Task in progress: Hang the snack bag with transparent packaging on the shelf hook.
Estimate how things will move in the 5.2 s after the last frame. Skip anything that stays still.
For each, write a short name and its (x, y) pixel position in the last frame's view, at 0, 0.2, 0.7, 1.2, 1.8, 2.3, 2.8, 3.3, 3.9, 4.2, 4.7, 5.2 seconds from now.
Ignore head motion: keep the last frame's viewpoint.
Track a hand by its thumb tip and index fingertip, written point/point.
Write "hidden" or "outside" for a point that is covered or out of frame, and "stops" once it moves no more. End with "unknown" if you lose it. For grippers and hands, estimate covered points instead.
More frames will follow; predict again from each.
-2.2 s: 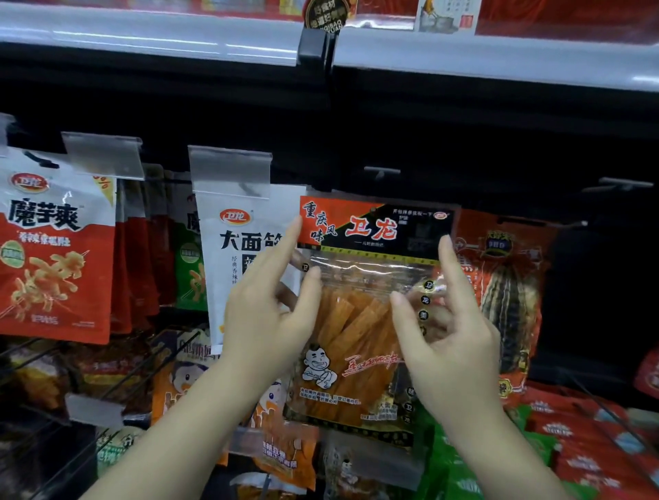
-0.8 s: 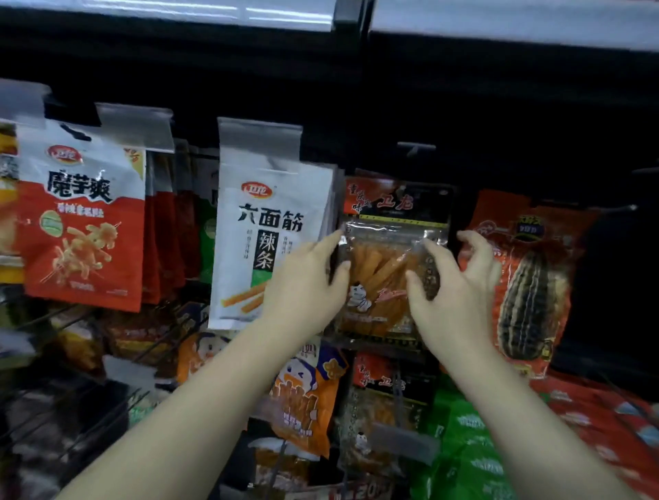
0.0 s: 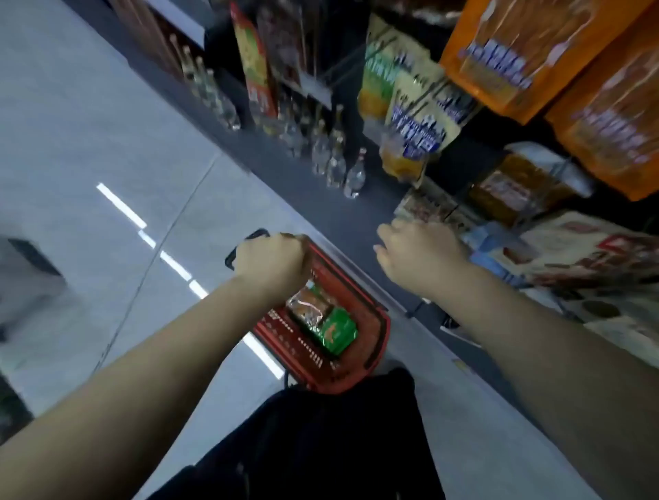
transparent spicy strip snack bag: (310, 305) (310, 305) (310, 305) (298, 292) (280, 266) outside hidden hidden hidden hidden hidden hidden
left hand: (313, 245)/(302, 248) (295, 293)/(291, 300) (301, 310)/(300, 313) (295, 311)/(287, 311) (266, 255)/(275, 267) outside unknown
right hand: (375, 239)/(385, 236) (354, 282)/(355, 277) (318, 304)/(315, 305) (305, 289)/(311, 284) (307, 250)/(309, 268) outside/(347, 16) unknown

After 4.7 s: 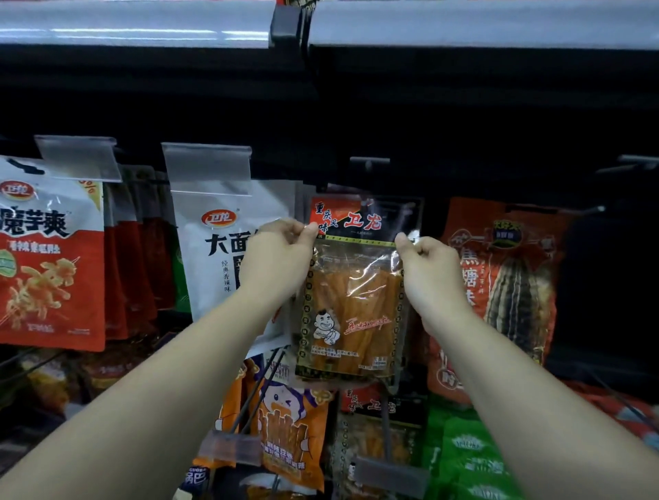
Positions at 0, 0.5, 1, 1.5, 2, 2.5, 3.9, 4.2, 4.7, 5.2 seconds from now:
transparent spicy strip snack bag: (356, 289) (346, 300) (346, 300) (346, 300) (346, 300) (346, 300) (346, 300) (346, 300) hidden hidden
transparent spicy strip snack bag: outside outside outside outside outside outside outside (105, 353) (343, 329) (363, 303)
left hand: (313, 218)/(313, 236) (292, 274)/(286, 264) outside outside outside outside outside outside (290, 236)/(300, 252) (318, 206)/(327, 233)
right hand: (402, 230)/(410, 263) (377, 272)/(399, 252) outside outside outside outside outside (117, 276)/(132, 324) (388, 248)/(428, 299) (410, 226)/(426, 275)

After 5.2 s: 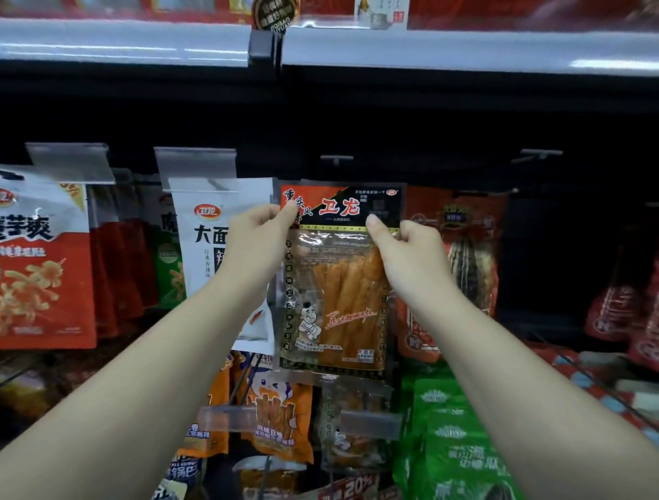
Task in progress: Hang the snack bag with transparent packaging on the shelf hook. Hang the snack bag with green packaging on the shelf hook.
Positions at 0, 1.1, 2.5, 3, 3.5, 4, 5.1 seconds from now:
left hand: (295, 198)/(304, 221) (298, 216)/(296, 224) outside unknown
right hand: (372, 211)/(387, 250) (358, 221)/(374, 244) outside unknown

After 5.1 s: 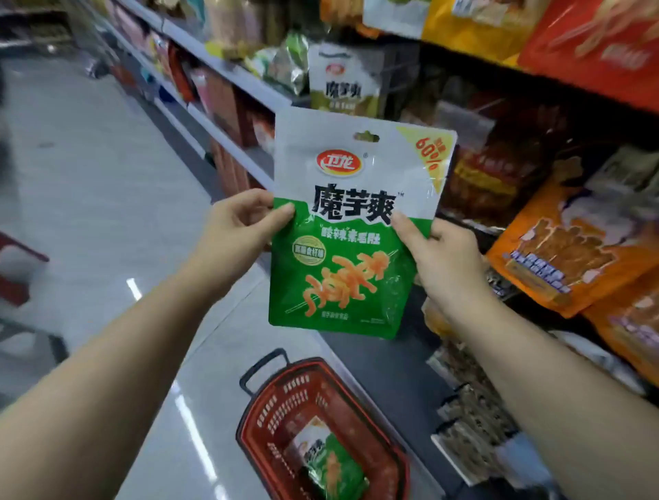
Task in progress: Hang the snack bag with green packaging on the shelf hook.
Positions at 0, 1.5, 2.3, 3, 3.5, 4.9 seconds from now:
green and white konjac snack bag: (353, 225) outside outside outside stops
green and white konjac snack bag: (329, 462) (329, 462) (329, 462) (329, 462) (329, 462) (319, 449)
left hand: (293, 208)/(293, 213) outside outside outside (394, 248)/(379, 252) (309, 461)/(310, 464)

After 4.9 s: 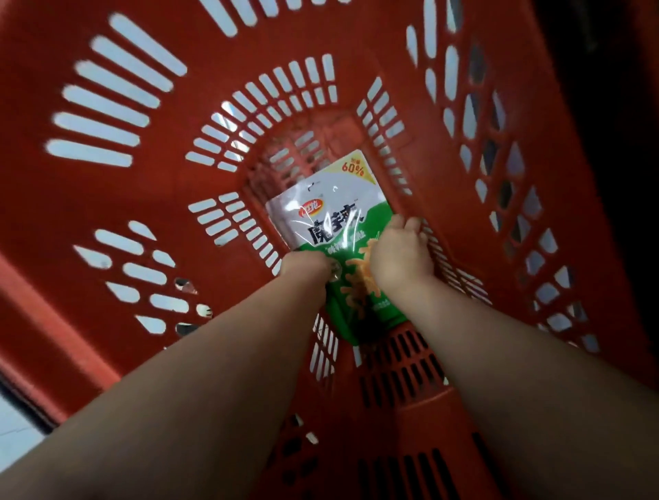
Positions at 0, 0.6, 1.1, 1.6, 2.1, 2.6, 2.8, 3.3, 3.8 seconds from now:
green and white konjac snack bag: (345, 245) (355, 233) hidden hidden hidden hidden hidden hidden hidden
left hand: (316, 261)/(318, 260) (290, 234)/(303, 238) unknown
right hand: (380, 240)/(396, 222) (407, 232)/(410, 193) unknown

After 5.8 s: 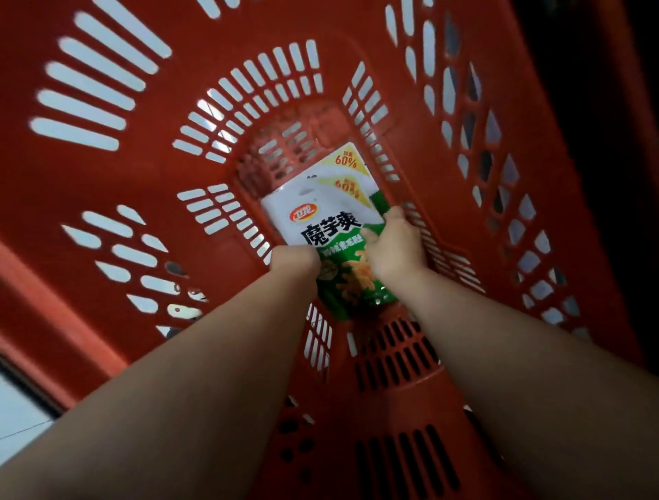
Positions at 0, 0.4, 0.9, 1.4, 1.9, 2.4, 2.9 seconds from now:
green and white konjac snack bag: (335, 245) (331, 148) hidden hidden hidden hidden hidden
left hand: (315, 244)/(304, 250) (207, 116)/(194, 127) unknown
right hand: (367, 225)/(387, 216) (409, 146)/(448, 118) unknown

